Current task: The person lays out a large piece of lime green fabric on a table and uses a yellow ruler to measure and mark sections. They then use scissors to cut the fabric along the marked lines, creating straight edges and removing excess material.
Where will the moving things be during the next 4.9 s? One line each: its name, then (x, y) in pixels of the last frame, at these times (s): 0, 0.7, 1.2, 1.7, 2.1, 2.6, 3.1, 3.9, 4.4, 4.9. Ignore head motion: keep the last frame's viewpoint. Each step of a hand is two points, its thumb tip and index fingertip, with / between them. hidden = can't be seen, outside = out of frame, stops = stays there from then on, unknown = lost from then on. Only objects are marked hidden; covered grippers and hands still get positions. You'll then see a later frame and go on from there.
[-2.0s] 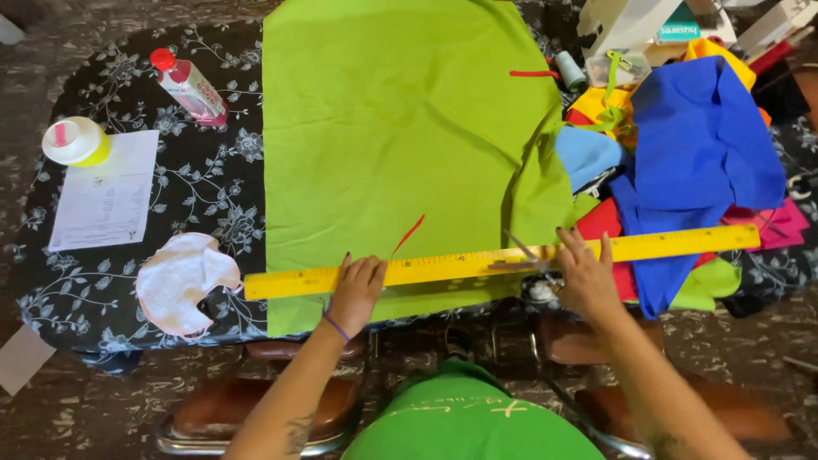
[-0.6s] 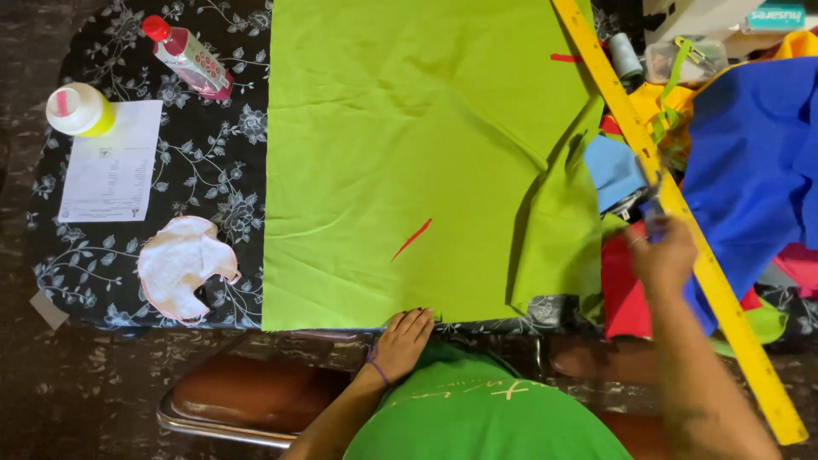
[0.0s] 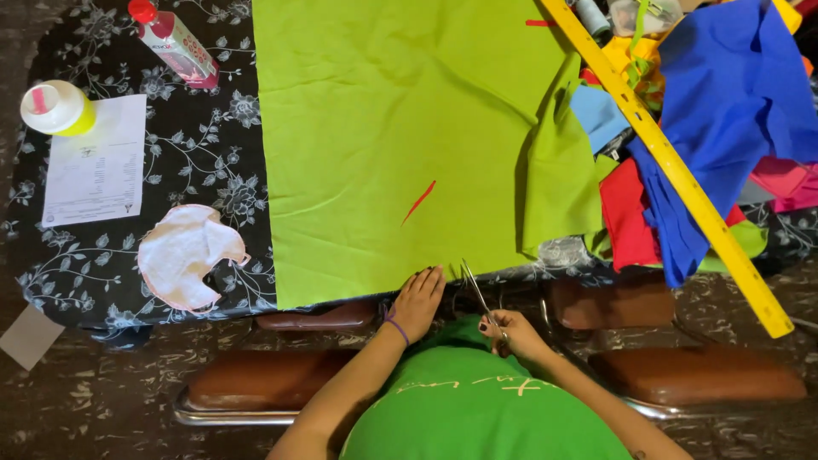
metal scissors: (484, 308) (472, 302) (460, 281) (460, 279) (460, 281) (460, 281) (460, 282) (461, 270) (458, 261) (458, 261)
right hand: (479, 326)/(482, 327) (467, 319)/(468, 321) (451, 298)/(456, 306) (449, 294)/(454, 303) (450, 296)/(455, 305) (449, 297)/(456, 307) (448, 299)/(455, 307) (451, 285)/(456, 298) (445, 272)/(453, 288) (444, 274)/(452, 286)

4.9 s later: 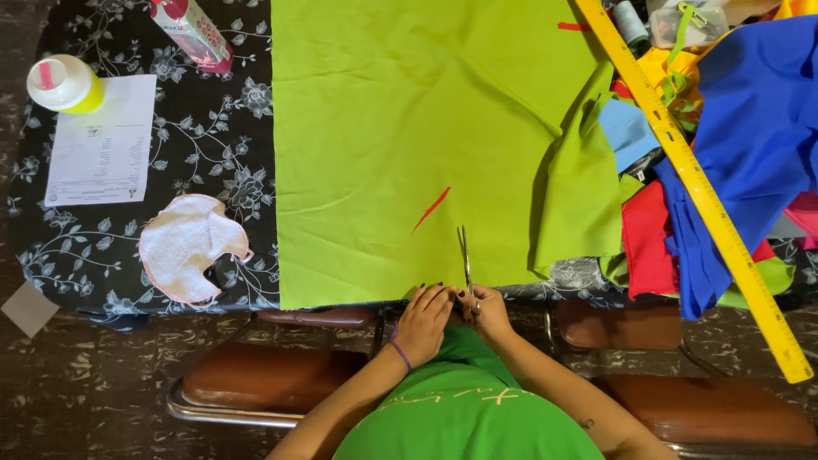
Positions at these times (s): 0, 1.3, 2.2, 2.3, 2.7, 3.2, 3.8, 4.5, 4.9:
long yellow ruler: (683, 161) (683, 161) (683, 161) (683, 161) (649, 142) (588, 181) (547, 205) stops
metal scissors: (468, 273) (505, 324) (493, 247) (494, 237) (518, 184) stops
left hand: (449, 320)/(457, 294) (441, 317)/(458, 294) (485, 267)/(487, 229) (489, 260)/(487, 220) (501, 221)/(500, 179) (518, 191)/(512, 156) (483, 188)/(448, 174) (489, 188)/(455, 173) (502, 166)/(466, 155)
right hand: (453, 287)/(460, 300) (497, 358)/(516, 348) (530, 244)/(539, 238) (564, 203)/(569, 202) (640, 153)/(656, 126) (597, 190)/(603, 149) (625, 48)/(621, 54) (637, 17)/(632, 28) (630, 13)/(625, 8)

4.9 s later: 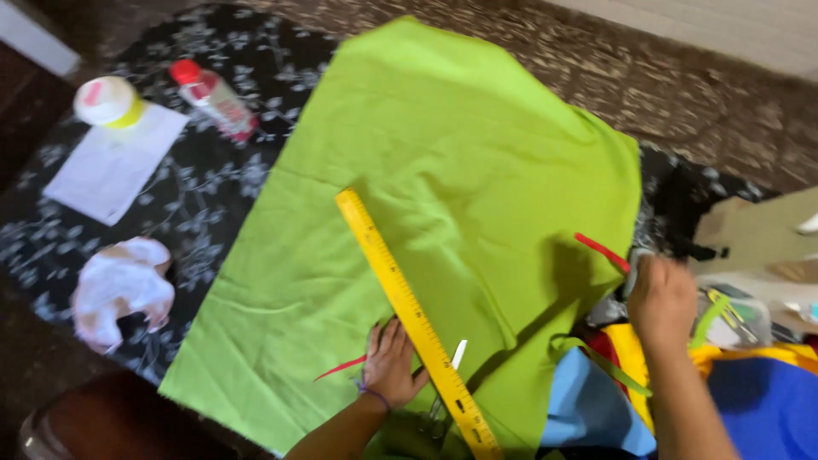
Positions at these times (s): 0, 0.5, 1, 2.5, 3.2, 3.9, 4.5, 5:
long yellow ruler: (470, 424) (480, 395) (437, 400) (453, 385) (446, 383) (478, 395) (477, 393) hidden
thin marking pencil: hidden hidden hidden hidden hidden (447, 342) (432, 319) (421, 341)
left hand: (435, 364)/(414, 327) (426, 365)/(410, 318) (265, 302)/(275, 288) (299, 311)/(260, 272) (298, 314)/(260, 276) (298, 314)/(256, 280) (297, 316)/(251, 281) unknown
right hand: (642, 279)/(640, 269) (486, 413)/(493, 391) (431, 403)/(448, 380) (474, 382)/(461, 355) (450, 333)/(447, 332) (429, 331)/(431, 332) (416, 331)/(418, 313) (409, 331)/(411, 337)

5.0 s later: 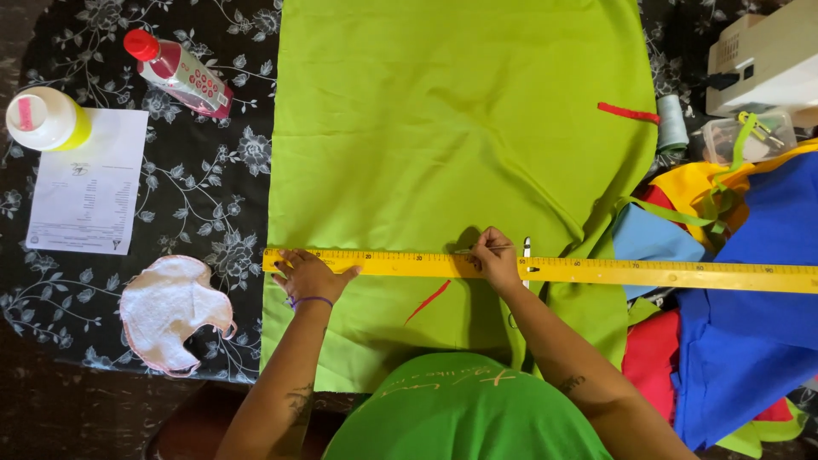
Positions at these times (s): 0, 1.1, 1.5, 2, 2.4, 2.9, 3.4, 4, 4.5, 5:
long yellow ruler: hidden (553, 268) (549, 268) (526, 206) (523, 184) (526, 189) (550, 188) stops
thin marking pencil: (486, 248) (490, 244) (516, 286) (521, 225) (521, 205) (518, 211) (491, 170) stops
right hand: (471, 243)/(475, 248) (471, 245)/(466, 241) (500, 279)/(498, 257) (505, 220)/(504, 205) (507, 201)/(504, 183) (502, 205)/(503, 186) (489, 170)/(479, 161) (466, 177)/(465, 173) stops

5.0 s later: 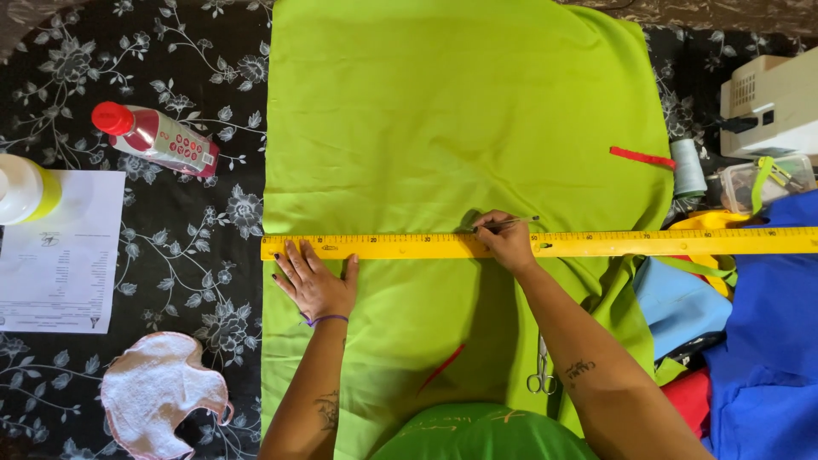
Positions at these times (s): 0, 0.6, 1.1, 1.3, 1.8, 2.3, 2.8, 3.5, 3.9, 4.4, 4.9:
long yellow ruler: (562, 244) (573, 245) (567, 280) (566, 281) (557, 247) (546, 212) (544, 212) (556, 212) (556, 212) (560, 211) (545, 215)
thin marking pencil: (509, 222) (536, 260) (535, 290) (533, 289) (534, 258) (533, 223) (526, 222) (505, 189) (504, 190) (500, 191) (549, 232)
left hand: (354, 255)/(303, 243) (353, 256)/(302, 243) (355, 299)/(300, 283) (355, 297)/(300, 282) (351, 256)/(303, 240) (349, 216)/(302, 203) (350, 217)/(302, 203) (349, 215)/(303, 203) (350, 215)/(303, 203) (350, 215)/(304, 203) (331, 229)/(277, 218)
right hand: (478, 230)/(475, 226) (524, 255)/(520, 241) (523, 285)/(520, 273) (521, 284)/(520, 275) (530, 246)/(520, 239) (526, 218)/(518, 203) (516, 219)/(512, 199) (478, 198)/(473, 193) (478, 198)/(471, 192) (487, 191)/(480, 186) (542, 218)/(539, 215)

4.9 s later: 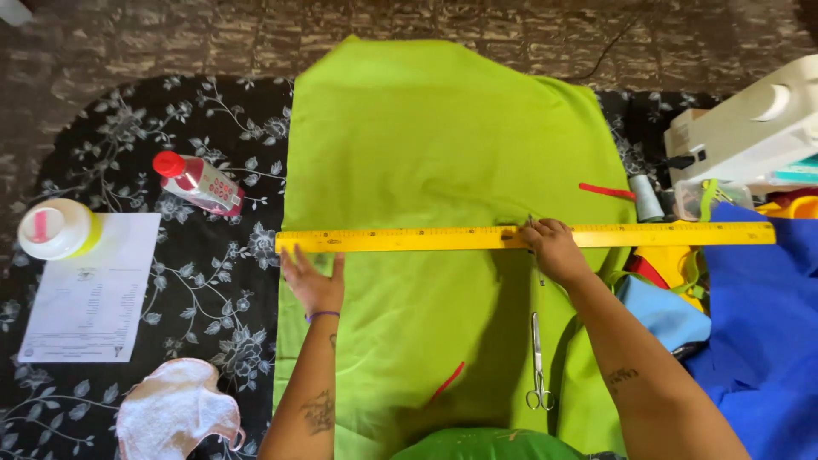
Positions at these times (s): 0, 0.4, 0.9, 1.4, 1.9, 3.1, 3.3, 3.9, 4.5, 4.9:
long yellow ruler: (530, 236) (566, 307) (580, 418) (562, 394) (568, 398) (568, 398) (569, 398) (575, 401) (591, 448) outside
thin marking pencil: (536, 253) (569, 339) (573, 438) (567, 416) (557, 412) (501, 386) (501, 385) (564, 415) outside outside
left hand: (342, 255)/(294, 246) (279, 306)/(278, 300) (329, 409)/(332, 405) (334, 391)/(336, 392) (357, 405)/(304, 393) (360, 407)/(306, 393) (360, 407)/(306, 394) (359, 406)/(304, 392) (372, 372)/(313, 351) (479, 399)/(433, 343)
right hand: (529, 240)/(526, 238) (551, 317)/(550, 317) (563, 422)/(559, 417) (557, 394)/(551, 394) (543, 394)/(538, 383) (484, 387)/(477, 379) (484, 386)/(478, 380) (549, 389)/(546, 376) (555, 450)/(553, 425) outside

